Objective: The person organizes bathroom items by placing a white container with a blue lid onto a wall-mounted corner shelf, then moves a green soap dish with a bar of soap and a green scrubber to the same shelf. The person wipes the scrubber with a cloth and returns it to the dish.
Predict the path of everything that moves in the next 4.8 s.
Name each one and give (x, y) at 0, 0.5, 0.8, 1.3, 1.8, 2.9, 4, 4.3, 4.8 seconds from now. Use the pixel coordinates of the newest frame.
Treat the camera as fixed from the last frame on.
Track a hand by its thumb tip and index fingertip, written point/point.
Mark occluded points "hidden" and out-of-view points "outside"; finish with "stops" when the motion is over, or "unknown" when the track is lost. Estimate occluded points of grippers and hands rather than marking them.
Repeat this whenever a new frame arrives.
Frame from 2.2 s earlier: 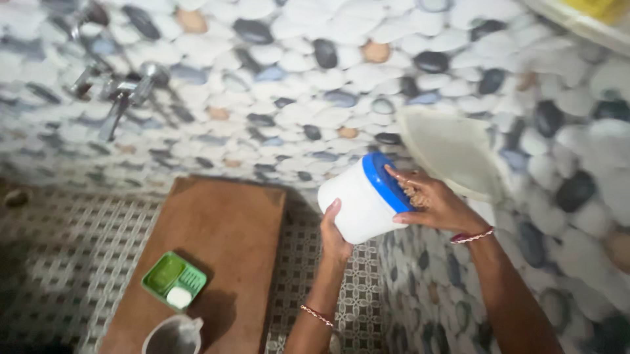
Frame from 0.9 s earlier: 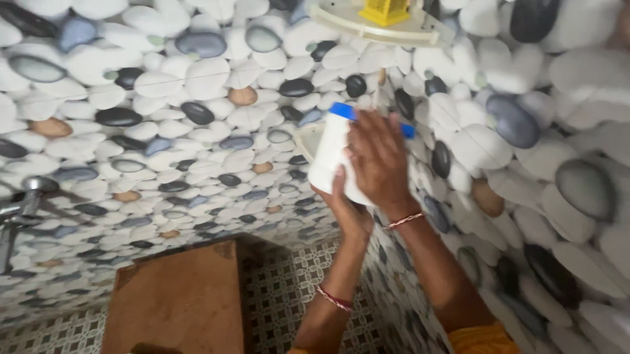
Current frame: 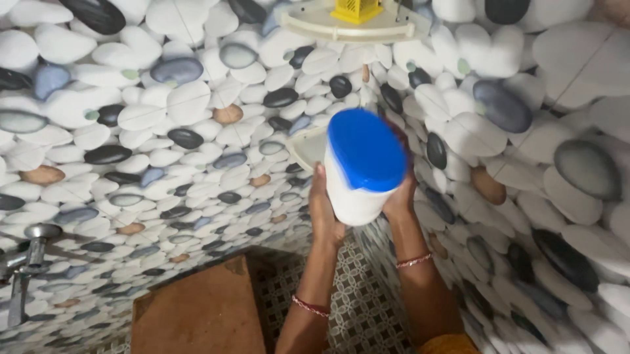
white container with blue lid: (363, 167) (330, 170) (354, 183) (367, 198) (362, 186) (327, 186) (335, 143) (332, 149) (344, 164)
beige patterned cloth: hidden (354, 136) (397, 145) hidden hidden (353, 165) (376, 191) (399, 142) (382, 131)
left hand: (320, 169)/(329, 162) (339, 195)/(331, 167) (329, 207)/(346, 181) (357, 217)/(349, 176) (374, 206)/(334, 170) (333, 201)/(314, 188) (326, 160)/(313, 151) (337, 175)/(322, 162) (351, 192)/(332, 168)
right hand: (397, 152)/(384, 137) (360, 167)/(362, 141) (400, 142)/(385, 142) (407, 172)/(394, 167) (400, 162)/(393, 158) (353, 189)/(349, 183) (361, 210)/(359, 197) (369, 168)/(363, 153) (372, 167)/(386, 121)

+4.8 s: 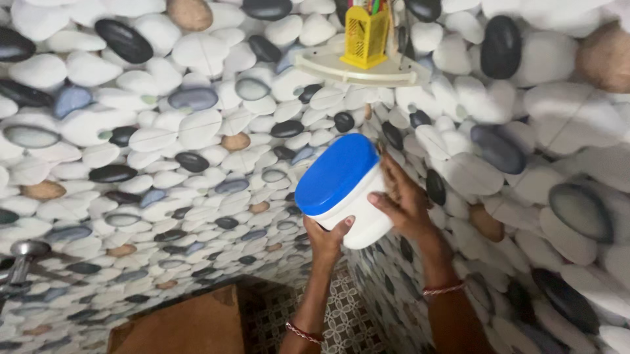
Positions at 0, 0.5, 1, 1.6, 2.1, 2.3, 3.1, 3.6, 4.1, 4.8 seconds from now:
white container with blue lid: (346, 191) (344, 196) (364, 210) (355, 208) (386, 207) (361, 201) (390, 204) (353, 204) (361, 221) (377, 227)
beige patterned cloth: (384, 162) (383, 203) (391, 211) (402, 220) (376, 254) (367, 264) (354, 249) (388, 254) (385, 192) (428, 230)
left hand: (353, 218)/(334, 195) (323, 203)/(306, 177) (342, 209)/(342, 191) (348, 234)/(335, 200) (389, 234)/(361, 200) (371, 228)/(343, 206) (337, 251)/(336, 242) (368, 231)/(329, 212) (377, 232)/(349, 200) (372, 241)/(319, 193)
right hand: (374, 195)/(388, 153) (361, 234)/(381, 175) (382, 208)/(391, 173) (387, 221)/(384, 177) (394, 220)/(373, 204) (406, 222)/(385, 207) (430, 219)/(407, 197) (397, 224)/(396, 228) (354, 234)/(357, 185) (426, 218)/(429, 196)

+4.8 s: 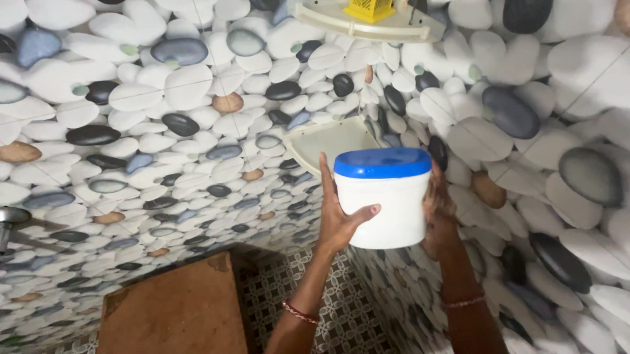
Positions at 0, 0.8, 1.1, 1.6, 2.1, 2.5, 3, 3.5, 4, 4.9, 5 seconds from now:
white container with blue lid: (383, 198) (386, 201) (390, 197) (361, 185) (382, 193) (367, 169) (362, 99) (333, 86) (333, 148) (325, 163) (315, 163)
beige patterned cloth: (433, 202) (433, 202) (448, 179) (383, 207) (387, 213) (390, 216) (431, 135) (394, 100) (354, 128) (367, 157) (352, 168)
left hand: (381, 211)/(324, 160) (388, 200)/(346, 167) (380, 215)/(331, 161) (373, 200)/(326, 173) (373, 206)/(343, 168) (379, 194)/(331, 166) (350, 120)/(325, 47) (326, 98)/(290, 72) (299, 153)/(322, 143) (341, 187)/(303, 158) (328, 181)/(294, 162)
right hand: (432, 189)/(437, 167) (420, 213)/(439, 160) (438, 177)/(446, 151) (357, 210)/(385, 162) (413, 189)/(390, 174) (413, 202)/(388, 183) (395, 151)/(423, 104) (359, 111)/(391, 80) (342, 131)/(340, 109) (358, 161)/(360, 148) (349, 166)/(341, 150)

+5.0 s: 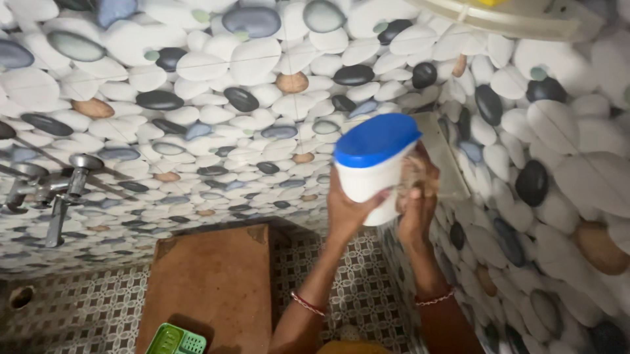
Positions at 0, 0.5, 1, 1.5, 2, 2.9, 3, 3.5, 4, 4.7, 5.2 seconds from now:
white container with blue lid: (375, 167) (384, 160) (413, 138) (423, 141) (413, 181) (283, 248) (278, 254) (253, 272) (260, 267) (261, 267) (255, 268)
beige patterned cloth: (417, 180) (455, 167) (436, 208) (387, 178) (439, 121) (294, 207) (290, 216) (260, 242) (259, 245) (263, 245) (253, 240)
left hand: (388, 193)/(351, 161) (386, 194)/(359, 168) (411, 186)/(364, 133) (413, 191)/(386, 145) (403, 226)/(373, 172) (287, 270)/(257, 251) (275, 270)/(252, 256) (252, 288)/(232, 278) (243, 260)/(241, 262) (247, 261)/(240, 262) (267, 280)/(240, 272)
right hand: (414, 178)/(408, 157) (444, 167)/(431, 148) (451, 204)/(442, 186) (398, 186)/(382, 166) (445, 131)/(434, 116) (289, 216)/(286, 210) (287, 227)/(284, 219) (256, 249)/(254, 244) (254, 243)/(262, 247) (262, 240)/(260, 240) (261, 263)/(254, 252)

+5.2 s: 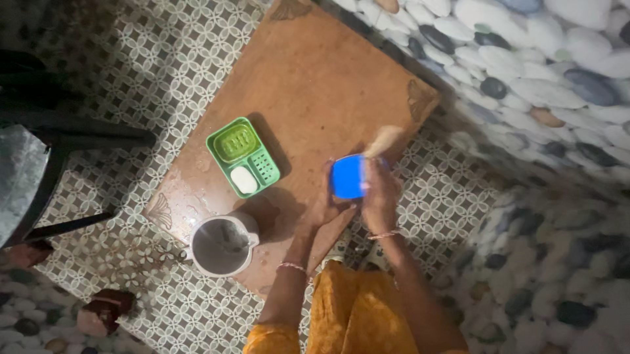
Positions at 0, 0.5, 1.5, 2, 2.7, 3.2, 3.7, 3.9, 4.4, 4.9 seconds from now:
white container with blue lid: (352, 177) (368, 170) (447, 206) outside hidden hidden hidden hidden hidden hidden
beige patterned cloth: (381, 145) (363, 152) (480, 232) (563, 290) outside outside hidden hidden hidden hidden
left hand: (352, 198)/(330, 161) (360, 194)/(342, 160) (455, 235)/(431, 185) outside unknown
right hand: (367, 183)/(371, 162) (365, 174)/(366, 155) (485, 205)/(467, 188) (598, 291)/(595, 263) outside outside unknown

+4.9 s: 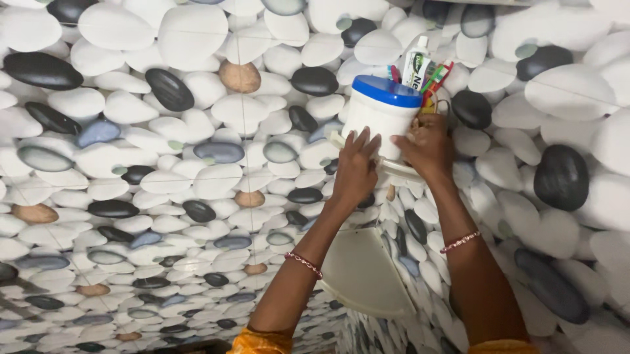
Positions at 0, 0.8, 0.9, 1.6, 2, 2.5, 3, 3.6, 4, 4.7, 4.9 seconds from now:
white container with blue lid: (380, 118) (399, 123) (399, 123) hidden hidden hidden hidden hidden hidden hidden hidden
beige patterned cloth: (417, 126) (385, 88) (364, 98) (268, 266) outside outside hidden hidden hidden hidden hidden
left hand: (371, 165)/(378, 135) (332, 172)/(331, 146) (321, 178)/(318, 153) (266, 272)/(258, 259) outside outside outside outside outside outside outside
right hand: (395, 136)/(424, 117) (346, 109)/(351, 96) (341, 126)/(341, 117) (272, 246)/(267, 246) outside outside outside outside outside outside (281, 336)/(290, 346)

